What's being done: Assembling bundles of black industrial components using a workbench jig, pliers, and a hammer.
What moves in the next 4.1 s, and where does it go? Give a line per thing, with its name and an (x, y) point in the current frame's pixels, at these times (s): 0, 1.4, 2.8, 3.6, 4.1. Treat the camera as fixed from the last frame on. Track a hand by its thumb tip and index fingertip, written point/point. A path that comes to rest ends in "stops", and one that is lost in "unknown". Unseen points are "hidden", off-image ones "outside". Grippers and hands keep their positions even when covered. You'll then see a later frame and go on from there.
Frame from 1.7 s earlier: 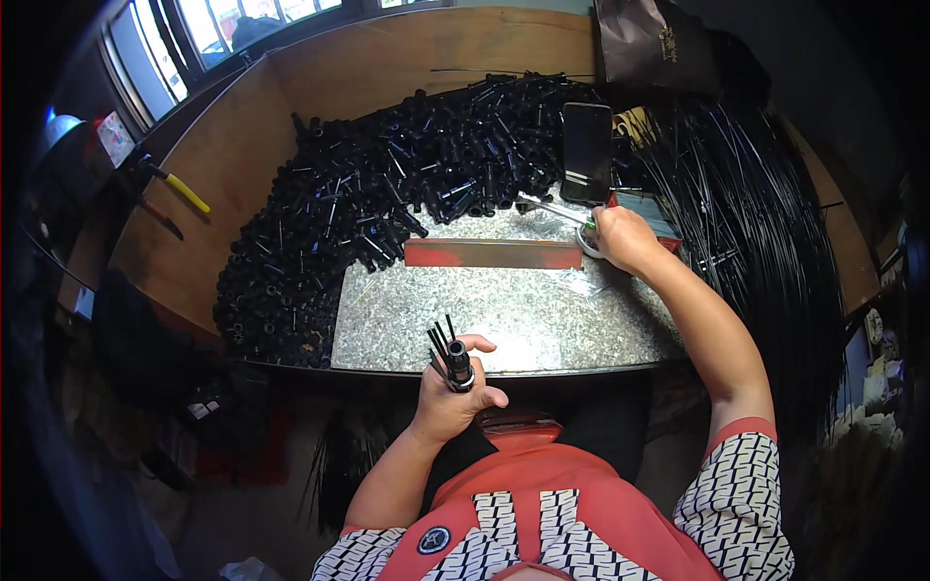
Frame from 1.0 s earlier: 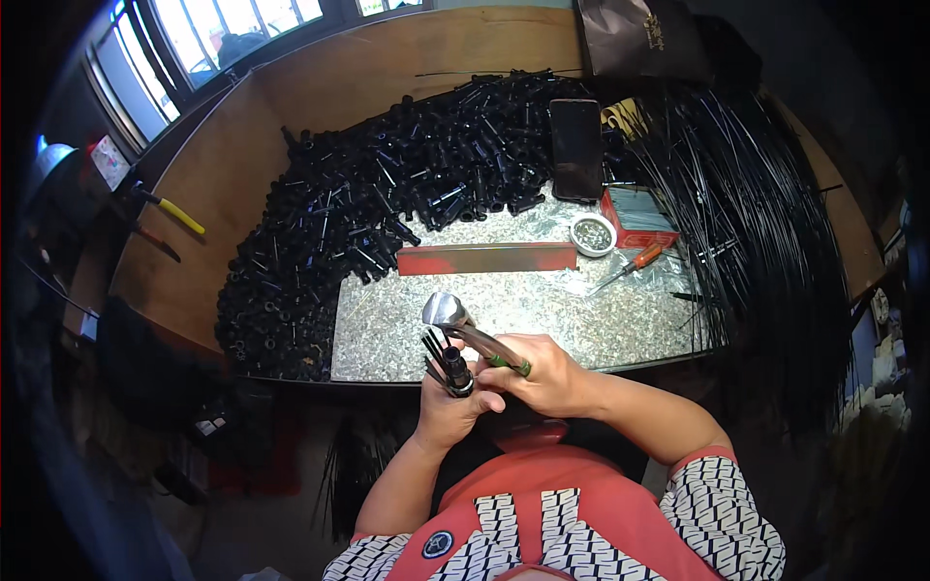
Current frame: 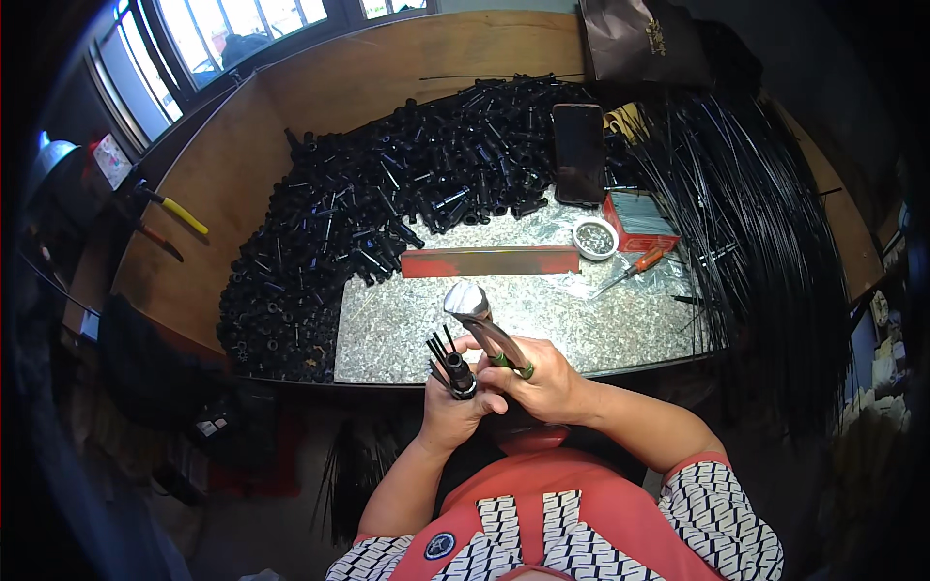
green-handled pliers: (491, 334) (463, 353) (475, 339) (512, 396) (519, 393)
bundle of black umbrella ribs with runner: (456, 372) (453, 377) (441, 375) (423, 385) (436, 385)
left hand: (501, 407)/(471, 334) (499, 410)/(477, 340) (485, 413)/(468, 337) (470, 424)/(475, 377) (483, 427)/(484, 377)
right hand: (486, 378)/(473, 352) (482, 385)/(483, 374) (466, 389)/(457, 354) (572, 408)/(530, 367) (571, 402)/(532, 361)

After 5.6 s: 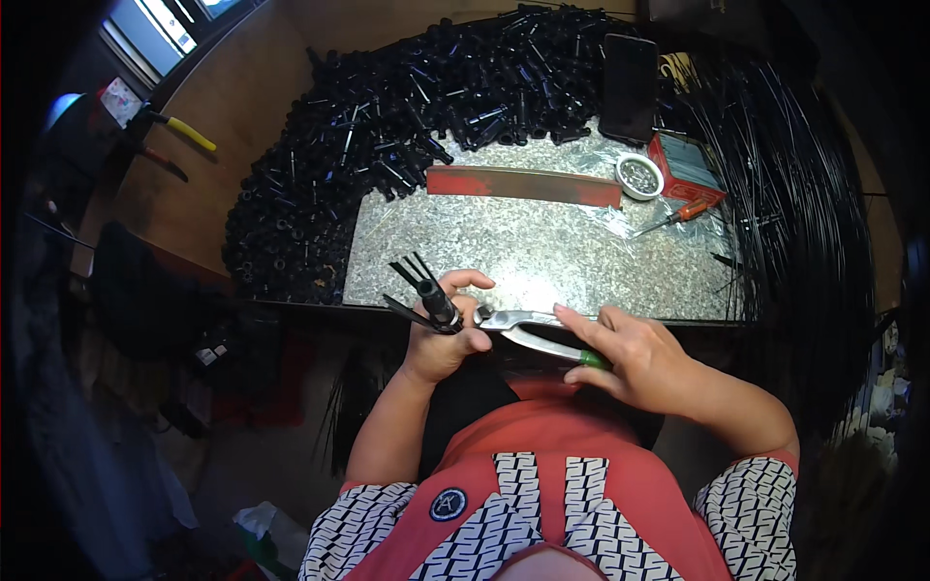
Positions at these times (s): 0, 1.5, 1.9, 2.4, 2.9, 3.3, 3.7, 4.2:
green-handled pliers: (538, 331) (584, 280) stops
bundle of black umbrella ribs with runner: (436, 306) (683, 304) (529, 329) (559, 318) (565, 303) (560, 303) (584, 285) (576, 271)
left hand: (487, 340)/(486, 286) (450, 354)/(564, 379) (494, 296)/(444, 197) (561, 259)/(561, 238) (602, 237)/(594, 216) (568, 215)/(577, 185) (331, 265)/(335, 249) (366, 224)/(362, 216)
right hand: (583, 374)/(564, 308) (671, 315)/(656, 308) (518, 381)/(539, 373) (567, 366)/(554, 322) (585, 284)/(586, 268) (578, 248)/(566, 229) (586, 221)/(593, 214) (567, 224)/(566, 212)

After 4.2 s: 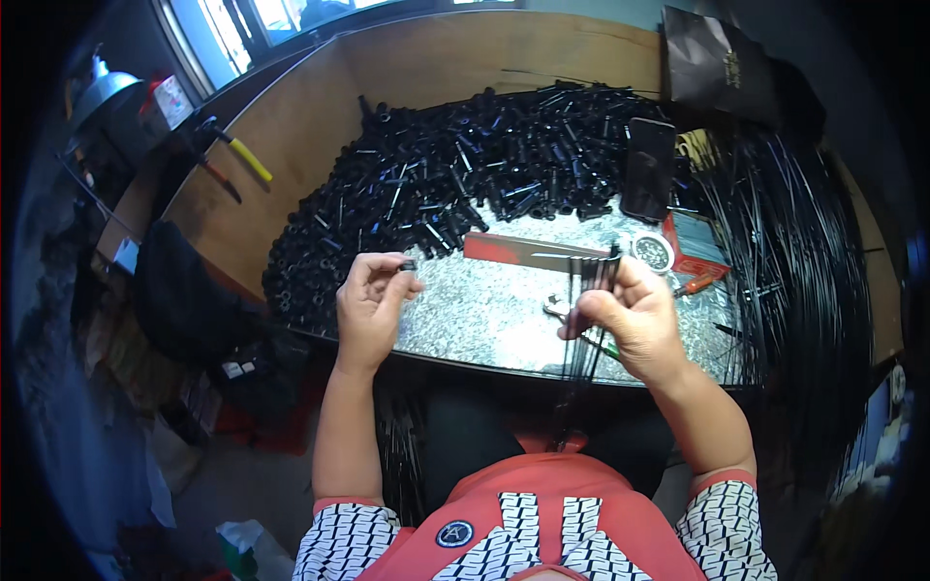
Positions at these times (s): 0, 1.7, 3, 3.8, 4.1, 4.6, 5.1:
bundle of black umbrella ribs with runner: (587, 334) (563, 330) (560, 402) (530, 344) (519, 347) (483, 320) (479, 356)
black plastic notch cap: (408, 266) (536, 241) (535, 335) (488, 267) (480, 282) (465, 305) (450, 323)
left hand: (408, 277)/(406, 269) (522, 256)/(527, 228) (516, 347)/(548, 312) (502, 293)/(498, 250) (494, 311)/(503, 265) (499, 310)/(483, 290) (471, 314)/(467, 310)
right hand: (582, 294)/(582, 284) (541, 287)/(536, 293) (531, 367)/(524, 372) (506, 324)/(522, 321) (492, 329)/(525, 322) (472, 333)/(503, 323) (570, 346)/(593, 329)

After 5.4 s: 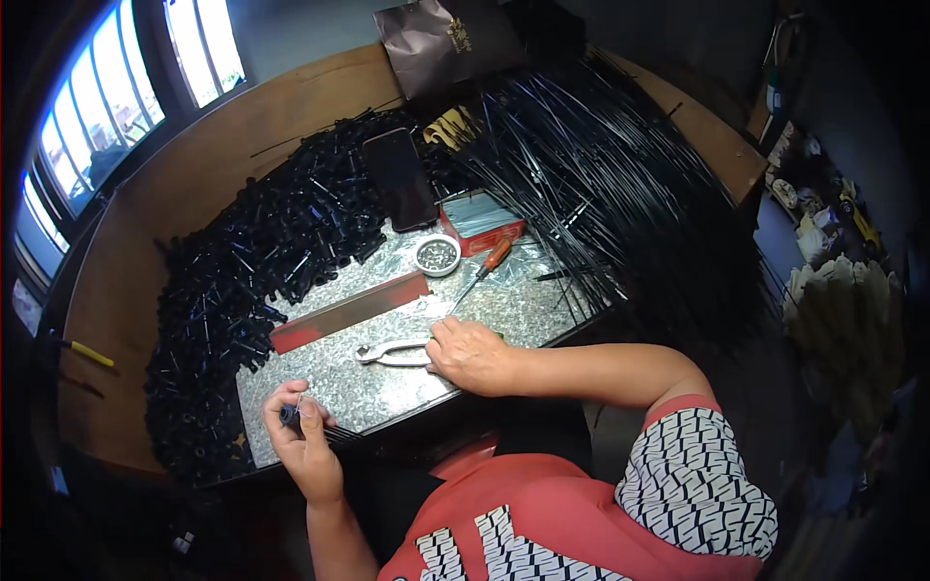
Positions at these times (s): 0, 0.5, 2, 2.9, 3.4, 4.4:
green-handled pliers: (417, 352) (371, 368) (419, 464) (420, 457) (399, 435) (401, 249)
bundle of black umbrella ribs with runner: (331, 430) (323, 453) (365, 468) (355, 458) (360, 450) (373, 469)
black plastic notch cap: (289, 415) (306, 444) (358, 466) (348, 455) (353, 448) (369, 466)
left hand: (301, 400)/(296, 395) (328, 430)/(317, 435) (408, 496)/(381, 451) (393, 497)/(384, 440) (407, 468)/(380, 424) (427, 482)/(365, 418)
right hand: (429, 369)/(443, 351) (415, 384)/(434, 357) (495, 488)/(471, 459) (491, 465)/(501, 464) (493, 419)/(435, 408) (449, 248)/(450, 241)

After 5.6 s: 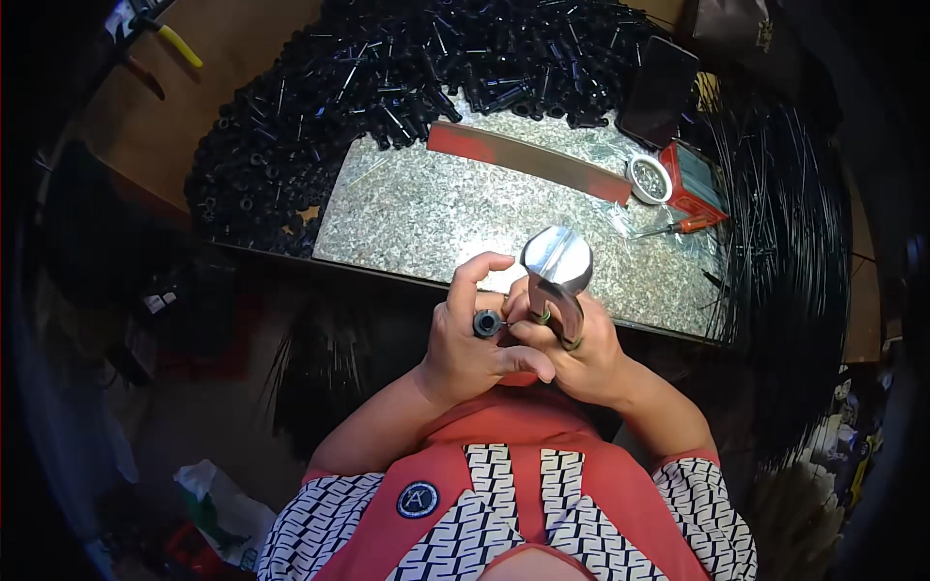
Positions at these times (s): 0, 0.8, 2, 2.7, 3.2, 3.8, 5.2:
green-handled pliers: (557, 290) (606, 231) (584, 277) (514, 288) (525, 325) (529, 327) (605, 249)
bundle of black umbrella ribs with runner: (491, 330) (488, 338) (479, 329) (414, 308) (440, 309) (452, 310) hidden
black plastic notch cap: (485, 322) (484, 333) (475, 325) (406, 301) (432, 304) (447, 303) hidden
left hand: (549, 374)/(499, 261) (553, 377)/(521, 270) (524, 382)/(491, 255) (461, 356)/(432, 236) (510, 350)/(468, 254) (523, 347)/(475, 255) unknown
right hand: (519, 330)/(513, 313) (534, 281)/(533, 276) (504, 332)/(499, 325) (537, 344)/(539, 290) (585, 339)/(563, 291) (591, 364)/(565, 297) (634, 287)/(659, 245)

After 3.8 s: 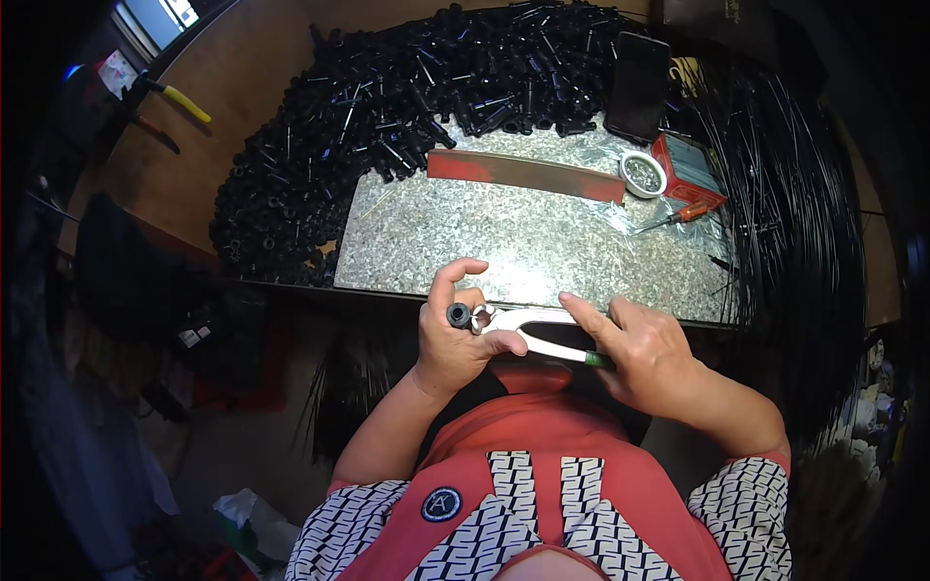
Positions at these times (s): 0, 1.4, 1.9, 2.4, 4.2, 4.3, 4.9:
green-handled pliers: (543, 331) (612, 249) (622, 252) stops
bunch of loose black umbrella ribs: hidden hidden hidden (855, 256) (866, 207) (870, 204) hidden
right hand: (604, 360)/(566, 297) (642, 282)/(661, 237) (862, 277)/(863, 267) (848, 250)/(856, 245) (866, 213)/(869, 202) (870, 212)/(871, 202) unknown

